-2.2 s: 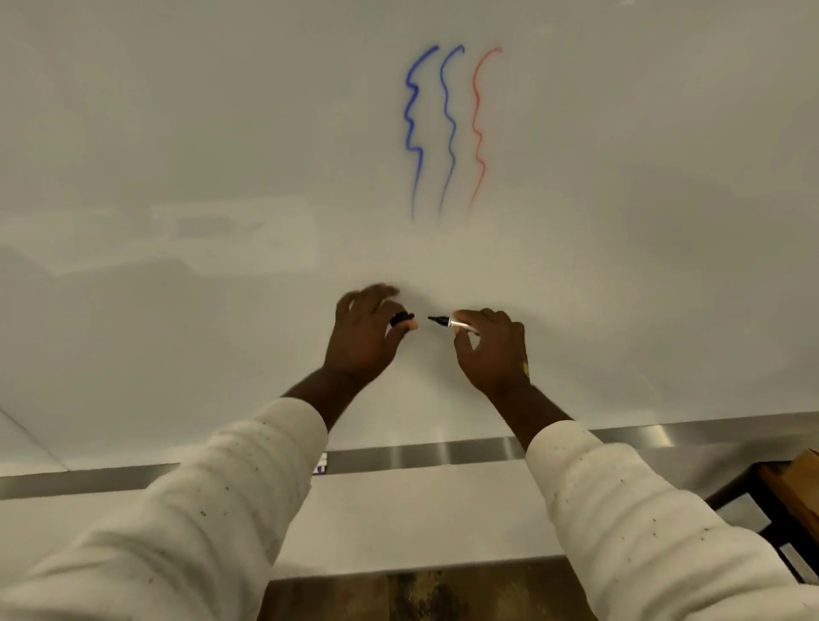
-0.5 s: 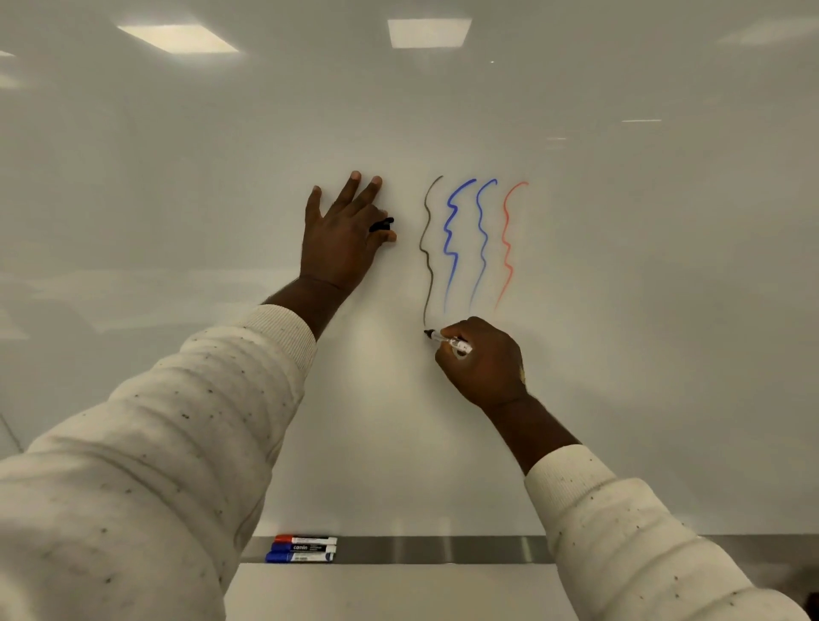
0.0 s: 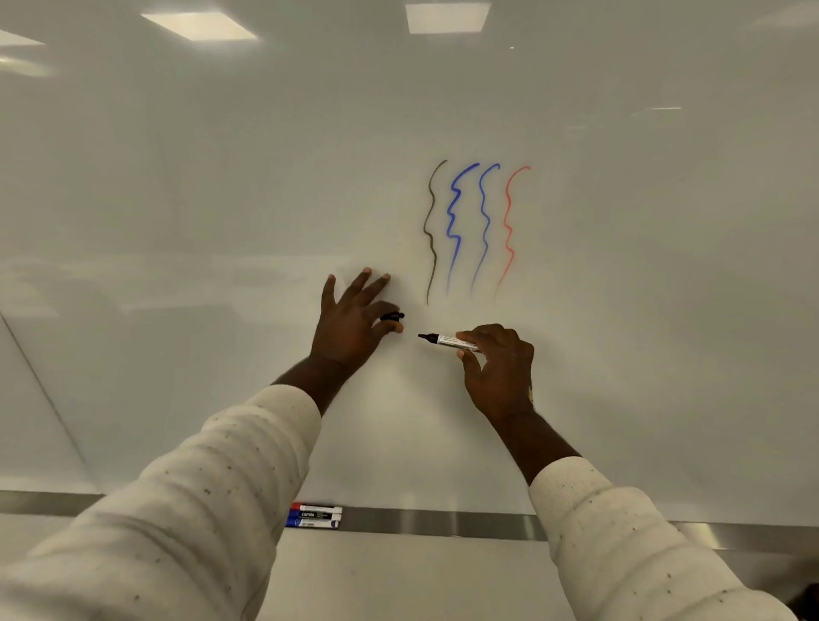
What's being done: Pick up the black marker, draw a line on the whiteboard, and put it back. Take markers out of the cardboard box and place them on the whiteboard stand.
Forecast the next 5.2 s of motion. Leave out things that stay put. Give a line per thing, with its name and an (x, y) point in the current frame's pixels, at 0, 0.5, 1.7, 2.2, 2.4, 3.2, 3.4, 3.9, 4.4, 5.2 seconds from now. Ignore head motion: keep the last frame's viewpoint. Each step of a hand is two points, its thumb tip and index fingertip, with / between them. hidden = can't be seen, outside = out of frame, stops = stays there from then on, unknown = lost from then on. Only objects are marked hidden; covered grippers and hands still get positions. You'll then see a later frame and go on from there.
black marker: (450, 342) (446, 387) (388, 470) (376, 500) (373, 506) (368, 532) stops
black marker cap: (392, 316) (409, 386) (372, 471) (365, 501) (362, 507) (352, 519) (350, 522) (345, 528) stops
left hand: (397, 322)/(394, 316) (417, 391)/(411, 384) (369, 468)/(367, 475) (358, 493)/(359, 498) (355, 502)/(355, 505) (362, 524)/(358, 513) (367, 523)/(361, 502) (404, 538)/(399, 502) (488, 589)/(483, 543) outside/(721, 588)
right hand: (463, 356)/(461, 335) (462, 399)/(459, 381) (405, 477)/(395, 469) (390, 502)/(382, 494) (387, 506)/(380, 498) (382, 529)/(376, 519) (379, 523)/(388, 511) (417, 540)/(450, 516) (507, 577)/(549, 556) outside

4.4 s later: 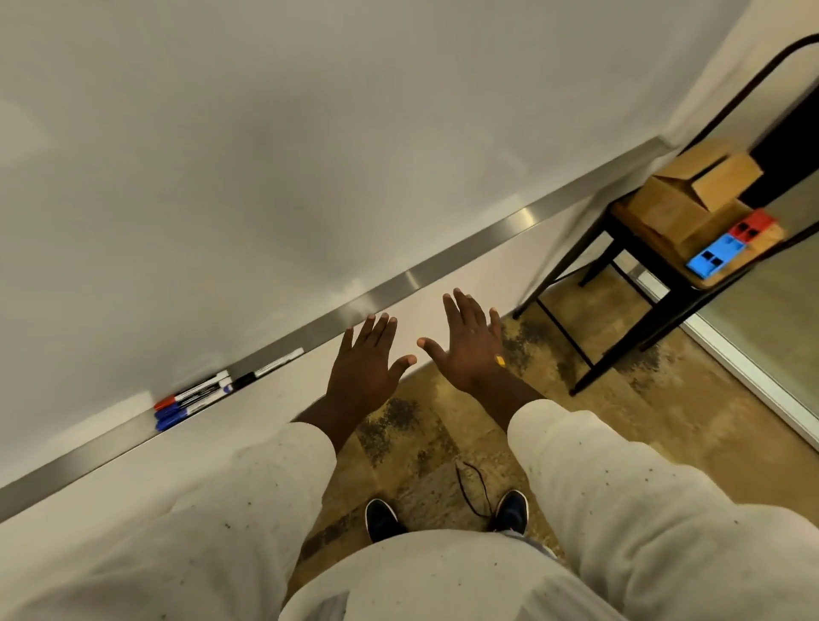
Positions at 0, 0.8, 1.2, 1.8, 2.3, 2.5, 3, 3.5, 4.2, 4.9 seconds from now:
left hand: (411, 355)/(389, 319) (610, 282)/(585, 244) (665, 229)/(650, 198) (713, 161)/(695, 142) (712, 161)/(703, 134) (723, 165)/(701, 137) (700, 137)/(693, 126) (672, 146)/(675, 132) (704, 165)/(704, 157) (729, 150)/(713, 159)
right hand: (423, 336)/(451, 296) (622, 271)/(648, 239) (679, 217)/(711, 191) (724, 158)/(752, 148) (721, 166)/(739, 149) (721, 165)/(738, 148) (716, 162)/(720, 160) (775, 170)/(774, 168) (752, 179)/(746, 184) (769, 148)/(777, 151)

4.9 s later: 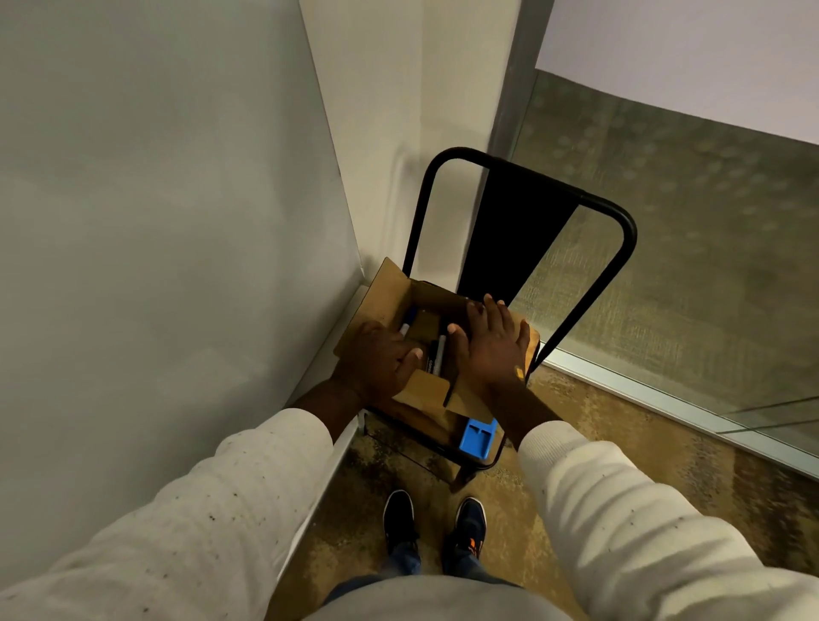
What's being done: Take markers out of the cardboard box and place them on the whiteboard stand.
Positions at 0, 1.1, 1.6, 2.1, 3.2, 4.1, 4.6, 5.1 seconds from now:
green marker: hidden (428, 367) (428, 367) hidden (401, 322) (382, 330) (379, 330) (390, 316)
blue marker: (439, 355) (439, 355) (439, 355) (439, 355) hidden (437, 325) (416, 331) (401, 325)
left hand: (415, 352)/(406, 362) (400, 396)/(407, 386) (412, 377)/(408, 343) (400, 367)/(383, 322) (404, 341)/(396, 323) (385, 348)/(371, 330) (383, 347)/(371, 331) (392, 334)/(384, 340)
right hand: (457, 324)/(473, 303) (460, 323)/(479, 295) (445, 339)/(451, 310) (427, 359)/(427, 340) (400, 323)/(412, 304) (406, 360)/(427, 341) (422, 352)/(429, 336) (401, 332)/(404, 323)

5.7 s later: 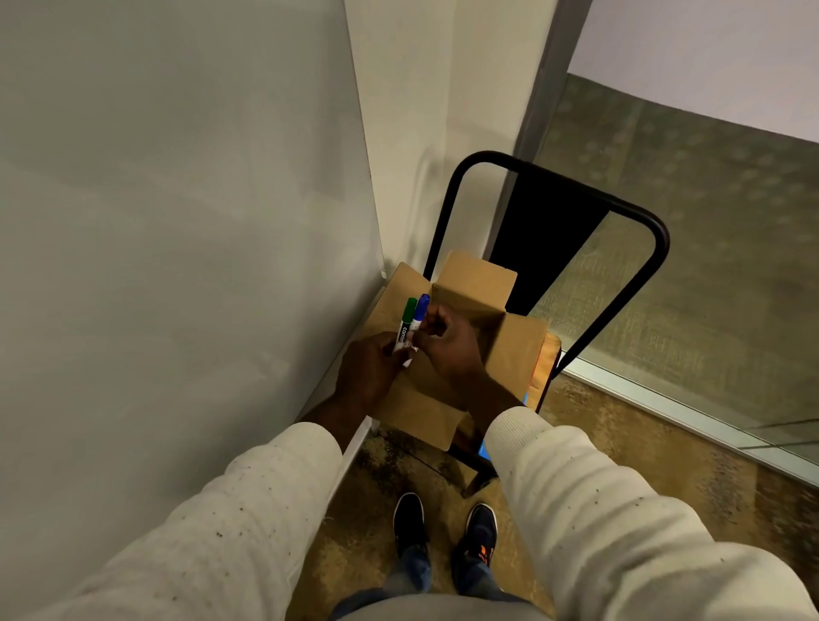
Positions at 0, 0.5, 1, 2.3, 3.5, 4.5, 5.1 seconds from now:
green marker: (404, 325) (396, 318) (390, 326) (371, 355) outside outside outside
blue marker: (416, 323) (408, 314) (402, 323) (381, 355) outside outside outside
blue marker: (419, 336) (419, 336) (419, 339) (394, 354) outside outside outside
left hand: (411, 346)/(410, 342) (401, 332)/(394, 327) (391, 339)/(386, 330) (387, 388)/(376, 373) outside outside outside
right hand: (410, 334)/(416, 322) (412, 335)/(430, 307) (405, 361)/(418, 346) (384, 380)/(384, 364) outside outside outside

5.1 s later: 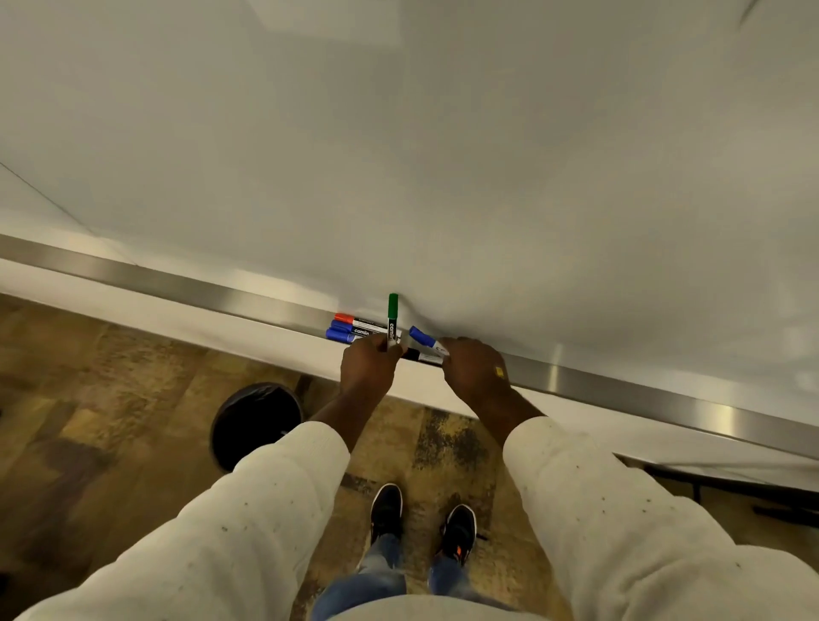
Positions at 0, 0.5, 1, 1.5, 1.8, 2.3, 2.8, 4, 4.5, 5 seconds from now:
green marker: (392, 327) (393, 328) (403, 334) (486, 347) (504, 360) (509, 368) (503, 376) (525, 382) (540, 386) (527, 382)
blue marker: (438, 348) (419, 344) (438, 345) (438, 345) (438, 345) (438, 345) (438, 345) (438, 345) (438, 345) (456, 353)
blue marker: (442, 346) (425, 339) (427, 339) (449, 339) (449, 339) (449, 339) (449, 339) (449, 339) (449, 339) (457, 344)
left hand: (401, 344)/(398, 356) (400, 346)/(397, 351) (414, 354)/(411, 353) (469, 365)/(459, 350) (481, 357)/(487, 339) (483, 367)/(484, 354) (473, 366)/(457, 342) (442, 366)/(419, 334) (444, 359)/(422, 336) (428, 341)/(427, 333)
right hand: (450, 357)/(442, 346) (438, 362)/(430, 337) (434, 353)/(430, 337) (482, 351)/(482, 340) (512, 374)/(503, 354) (524, 382)/(515, 362) (499, 374)/(497, 356) (474, 381)/(484, 345) (491, 384)/(496, 348) (477, 370)/(491, 346)

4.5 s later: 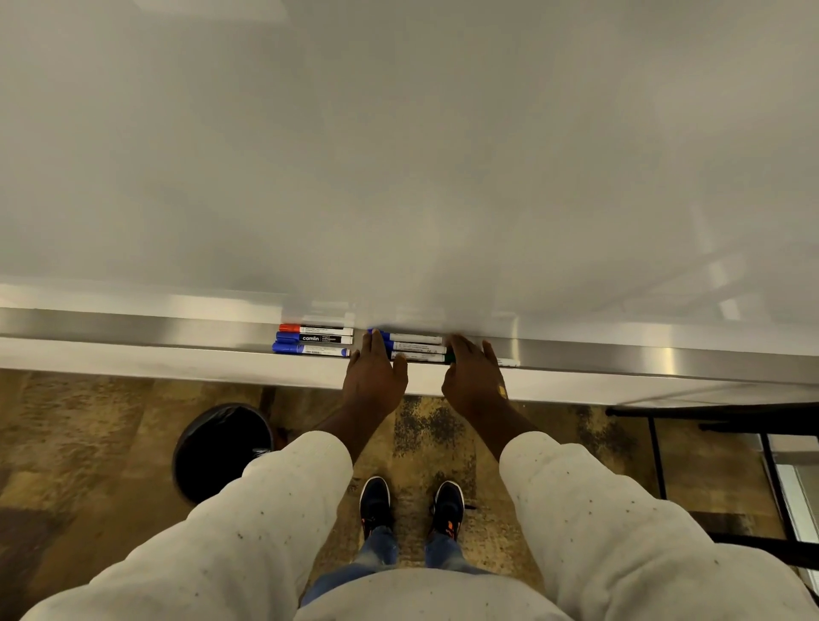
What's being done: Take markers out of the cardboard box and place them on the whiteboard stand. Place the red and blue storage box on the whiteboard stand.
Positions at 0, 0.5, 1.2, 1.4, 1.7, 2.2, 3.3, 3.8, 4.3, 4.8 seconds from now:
left hand: (401, 354)/(375, 333) (381, 338)/(379, 330) (386, 333)/(383, 330) (408, 337)/(392, 329) (444, 355)/(436, 338) (513, 394)/(484, 355) (522, 401)/(500, 350) (599, 428)/(588, 372) (791, 477)/(766, 419) outside
right hand: (452, 369)/(452, 332) (436, 358)/(446, 331) (441, 350)/(453, 331) (450, 349)/(467, 333) (501, 358)/(515, 343) (519, 391)/(521, 359) (534, 398)/(557, 364) (620, 430)/(649, 407) outside outside

